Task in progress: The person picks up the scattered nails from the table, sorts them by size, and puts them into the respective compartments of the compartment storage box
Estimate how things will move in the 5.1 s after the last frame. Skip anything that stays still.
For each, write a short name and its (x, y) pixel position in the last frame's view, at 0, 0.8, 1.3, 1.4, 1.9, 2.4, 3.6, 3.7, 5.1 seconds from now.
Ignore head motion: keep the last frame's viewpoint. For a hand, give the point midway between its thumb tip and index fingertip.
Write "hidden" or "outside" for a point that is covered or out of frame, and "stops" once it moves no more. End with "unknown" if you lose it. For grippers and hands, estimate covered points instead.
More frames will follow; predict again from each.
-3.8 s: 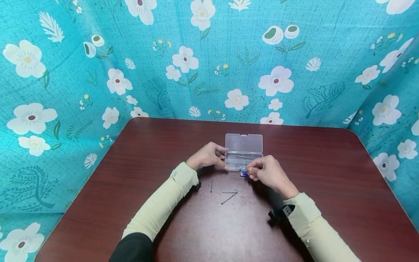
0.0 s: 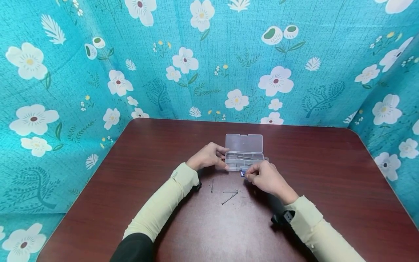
small thin nail: (239, 191) (239, 191) (239, 191) (239, 191) (240, 188) (239, 176) hidden hidden hidden
right hand: (250, 178) (246, 192) (246, 194) (247, 194) (247, 187) (246, 178) (243, 161) (242, 161) (242, 175)

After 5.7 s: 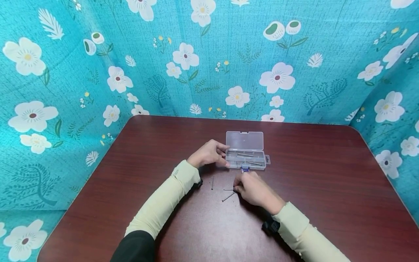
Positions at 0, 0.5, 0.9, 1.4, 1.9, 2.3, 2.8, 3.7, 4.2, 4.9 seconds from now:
long steel nail: (230, 190) (231, 190) (231, 190) (233, 179) (239, 168) (243, 162) (249, 156) (249, 156) hidden hidden
right hand: (239, 189) (240, 190) (244, 189) (242, 178) (249, 168) (252, 163) (260, 157) (266, 159) (262, 159) (249, 169)

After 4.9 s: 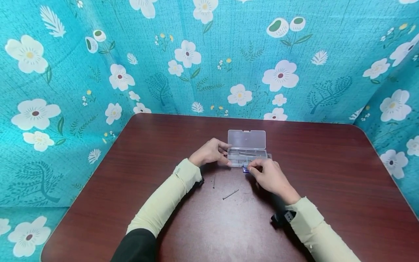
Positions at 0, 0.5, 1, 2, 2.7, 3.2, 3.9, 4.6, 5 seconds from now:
long steel nail: (230, 194) (230, 194) (230, 195) (230, 183) (237, 175) (241, 159) (244, 153) (243, 153) hidden
right hand: (251, 168) (241, 186) (239, 194) (243, 184) (247, 174) (252, 158) (256, 152) (254, 149) (250, 151)

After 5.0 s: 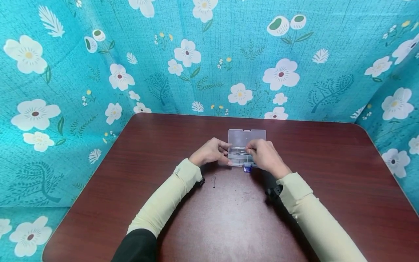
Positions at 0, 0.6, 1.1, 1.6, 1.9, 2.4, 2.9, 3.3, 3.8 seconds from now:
long steel nail: (215, 183) (215, 183) (215, 183) (215, 183) (214, 182) (220, 179) (223, 181) (231, 169) (240, 157)
right hand: (251, 151) (240, 161) (231, 168) (220, 184) (218, 188) (229, 186) (232, 182) (241, 168) (251, 158)

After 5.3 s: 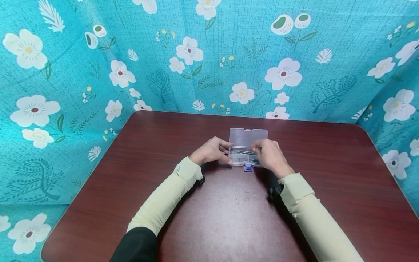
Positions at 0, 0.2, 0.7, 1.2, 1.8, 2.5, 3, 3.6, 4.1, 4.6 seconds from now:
small thin nail: (216, 174) (216, 174) (216, 174) (216, 174) (216, 174) hidden hidden (222, 169) (233, 159) (238, 155)
right hand: (256, 149) (256, 148) (251, 151) (237, 162) (220, 176) (222, 183) (225, 181) (228, 170) (240, 160) (245, 157)

